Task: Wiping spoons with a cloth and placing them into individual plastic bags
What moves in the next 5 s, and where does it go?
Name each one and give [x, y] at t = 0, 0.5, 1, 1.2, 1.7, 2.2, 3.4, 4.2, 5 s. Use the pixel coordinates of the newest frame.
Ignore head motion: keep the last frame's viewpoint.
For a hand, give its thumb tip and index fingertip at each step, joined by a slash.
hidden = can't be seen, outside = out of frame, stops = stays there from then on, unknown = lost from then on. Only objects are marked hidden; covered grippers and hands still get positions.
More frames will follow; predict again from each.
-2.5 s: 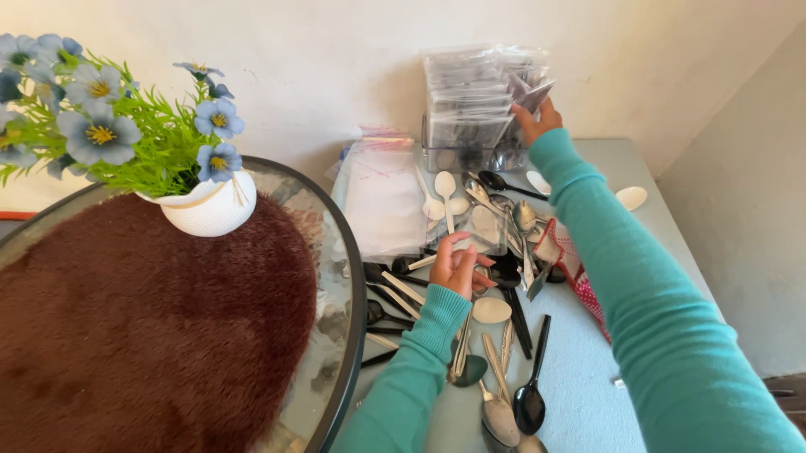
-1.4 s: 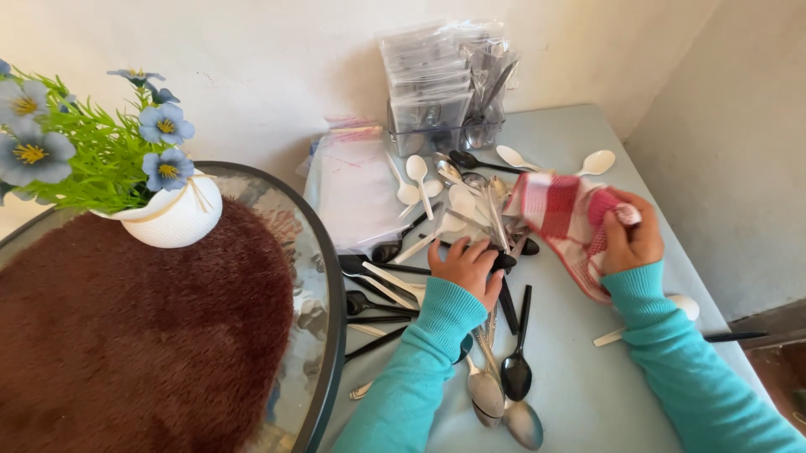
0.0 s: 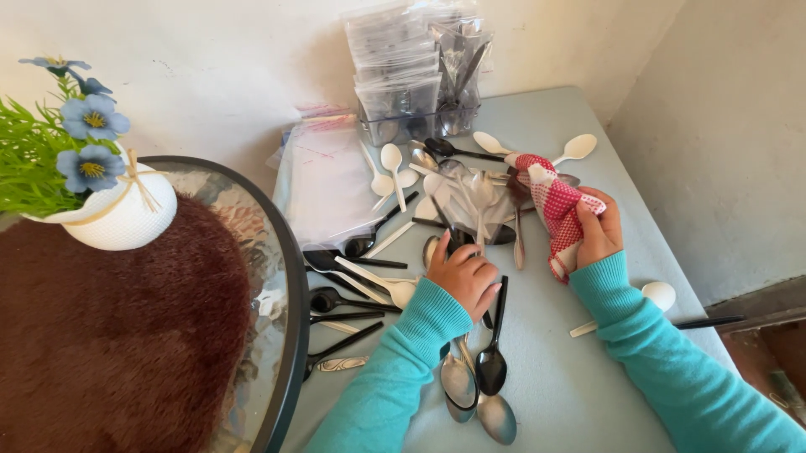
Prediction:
red and white checkered cloth: [554, 208] [540, 210] [526, 209] [542, 211] [519, 205] [522, 214] stops
pair of large metal spoons: [457, 375] [457, 375] [457, 375] [457, 375] [457, 375] [457, 375] [446, 345] [476, 294] [568, 231]
small metal spoon: [432, 254] [432, 254] [435, 259] [432, 242] [428, 224] [428, 231] [428, 228] [425, 232] [405, 228]
left hand: [500, 283]/[489, 276] [409, 245]/[398, 243] [448, 265]/[418, 268] [431, 252]/[415, 258] [428, 238]/[417, 244] [447, 242]/[443, 244] [434, 236]/[437, 239] [434, 230]/[441, 237] [468, 290]/[466, 301]
right hand: [584, 202]/[583, 189] [563, 214]/[583, 184] [533, 238]/[534, 215] [571, 228]/[564, 224] [537, 254]/[526, 222] [475, 354]/[448, 356] [464, 363]/[457, 350] [488, 307]/[474, 300] [609, 206]/[603, 213]

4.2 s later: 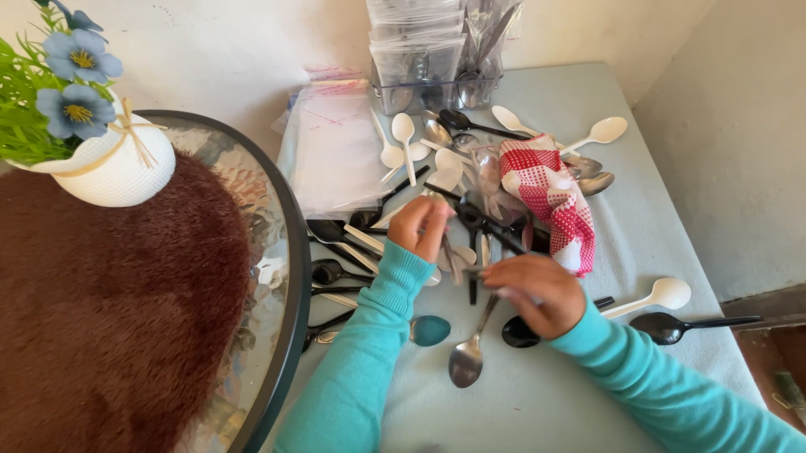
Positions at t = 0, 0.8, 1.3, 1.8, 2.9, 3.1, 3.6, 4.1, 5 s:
red and white checkered cloth: [549, 199] [549, 199] [549, 199] [549, 199] [549, 199] [549, 199] [549, 199] [558, 177] [577, 213]
pair of large metal spoons: [485, 277] [588, 217] [572, 221] [493, 264] [474, 245] [476, 243] [446, 224] [449, 225] [522, 240]
small metal spoon: [437, 208] [416, 203] [416, 203] [416, 203] hidden hidden hidden hidden hidden
metal tablespoon: [470, 352] [470, 352] [470, 352] [473, 303] [473, 298] [473, 298] [473, 298] [473, 298] hidden
left hand: [446, 207]/[453, 214] [476, 271]/[474, 283] [499, 281]/[486, 282] [468, 221]/[476, 224] [430, 206]/[478, 182] [423, 206]/[471, 181] [423, 197]/[434, 172] [425, 199]/[432, 173] [473, 233]/[518, 216]
right hand: [498, 290]/[485, 283] [637, 192]/[630, 200] [584, 225]/[599, 236] [530, 296]/[507, 294] [533, 260]/[516, 248] [527, 255]/[515, 245] [543, 224]/[556, 182] [500, 294]/[548, 227] [582, 219]/[592, 207]

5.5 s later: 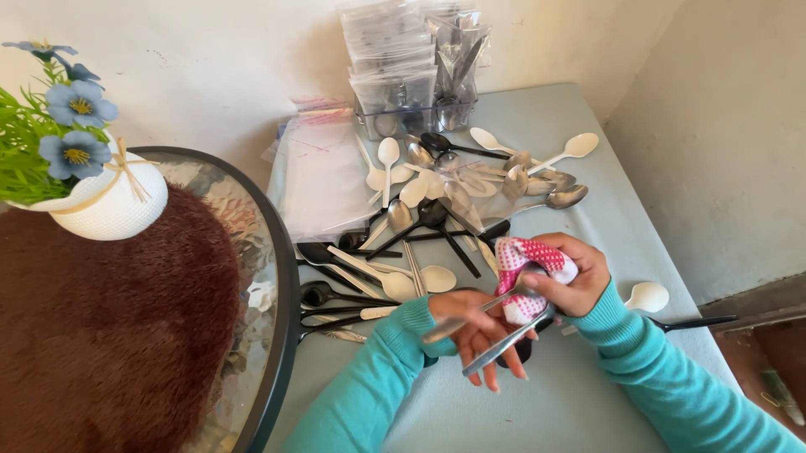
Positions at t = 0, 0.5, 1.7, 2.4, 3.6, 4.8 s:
red and white checkered cloth: [529, 267] [528, 246] [529, 271] [612, 204] [538, 207] [486, 245]
pair of large metal spoons: [501, 321] [515, 304] hidden [509, 250] [526, 264] hidden
left hand: [497, 327]/[537, 340] [510, 346]/[539, 336] [533, 308]/[528, 326] [495, 268]/[508, 301] [508, 287]/[512, 315] [493, 267]/[510, 287]
right hand: [525, 280]/[526, 252] [533, 249]/[535, 224] [586, 219]/[560, 205] [683, 190]/[637, 165] [554, 264]/[542, 260] [496, 332]/[481, 287]

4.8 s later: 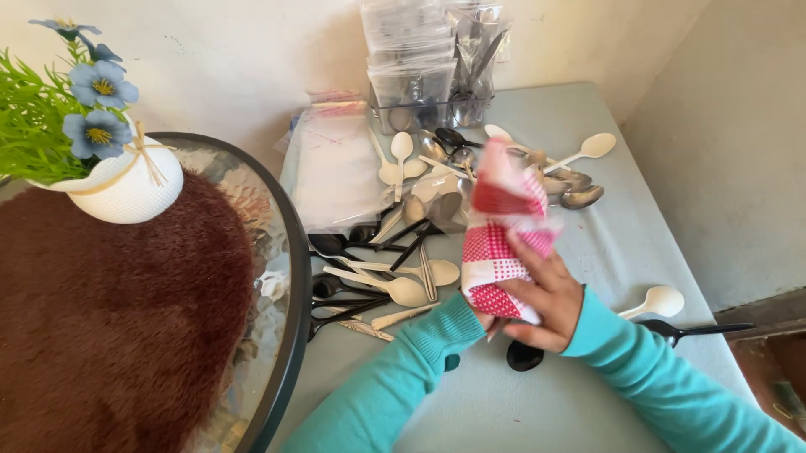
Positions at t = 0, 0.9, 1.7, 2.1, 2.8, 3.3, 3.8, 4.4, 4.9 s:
red and white checkered cloth: [504, 239] [567, 249] [571, 224] [551, 210] [568, 234] [586, 223] [581, 213] [565, 223] [572, 218]
pair of large metal spoons: hidden [550, 299] [508, 251] [495, 244] [528, 242] [526, 241] [534, 245] stops
left hand: [507, 263]/[524, 284] [542, 308]/[540, 331] [503, 258]/[512, 274] [508, 260]/[501, 255] [530, 289]/[514, 271] [516, 277]/[508, 271] stops
right hand: [508, 327]/[494, 283] [632, 221]/[611, 213] [641, 198]/[583, 199] [620, 215]/[566, 187] [533, 251]/[550, 227] [564, 227]/[580, 202] [579, 226]/[577, 206] [581, 232]/[564, 206] [577, 221]/[569, 203]

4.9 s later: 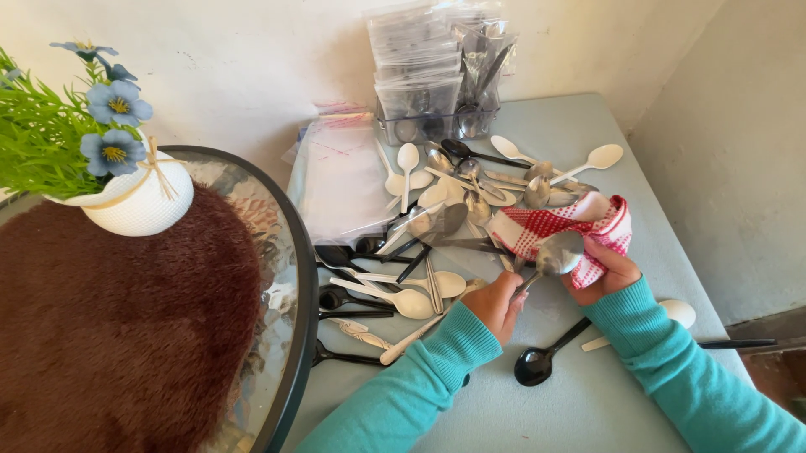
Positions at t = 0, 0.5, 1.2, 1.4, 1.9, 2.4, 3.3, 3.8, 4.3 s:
red and white checkered cloth: [579, 233] [591, 227] [577, 234] [580, 235] [706, 211] [717, 309] [584, 237] [581, 231] [588, 233]
pair of large metal spoons: [547, 263] [538, 262] [542, 261] [542, 262] [534, 250] [503, 230] [512, 254] [546, 265] [551, 266]
left hand: [525, 296]/[519, 289] [521, 292]/[518, 287] [520, 293]/[521, 289] [520, 292]/[521, 289] [513, 287]/[512, 283] [496, 271]/[495, 270] [512, 279]/[506, 276] [528, 302]/[528, 294] [538, 311]/[528, 298]
right hand: [585, 236]/[576, 217] [588, 232]/[598, 203] [564, 245]/[580, 216] [561, 244]/[579, 214] [696, 231]/[707, 220] [720, 313]/[724, 291] [572, 252]/[605, 218] [579, 226]/[584, 217] [577, 227]/[601, 210]

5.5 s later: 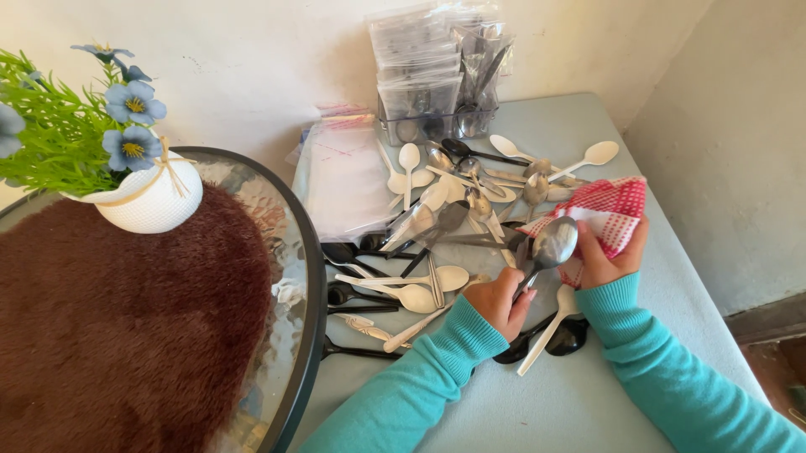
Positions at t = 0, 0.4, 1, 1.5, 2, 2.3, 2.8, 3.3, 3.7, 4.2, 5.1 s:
red and white checkered cloth: [602, 219] [594, 217] [604, 217] [506, 253] [530, 237] [525, 246] [511, 256] [520, 243] [529, 238] [551, 246] [558, 250]
pair of large metal spoons: [545, 253] [539, 253] [533, 246] [519, 272] [507, 295] [507, 298] [505, 298] [503, 298] [506, 295] [517, 284] [521, 280]
right hand: [577, 228]/[622, 203] [571, 238]/[619, 211] [579, 230]/[626, 211] [508, 306]/[508, 278] [516, 288]/[527, 243] [520, 289]/[530, 246] [513, 303]/[523, 257] [519, 297]/[532, 247] [525, 285]/[540, 238] [549, 265]/[593, 208] [564, 249]/[580, 210]

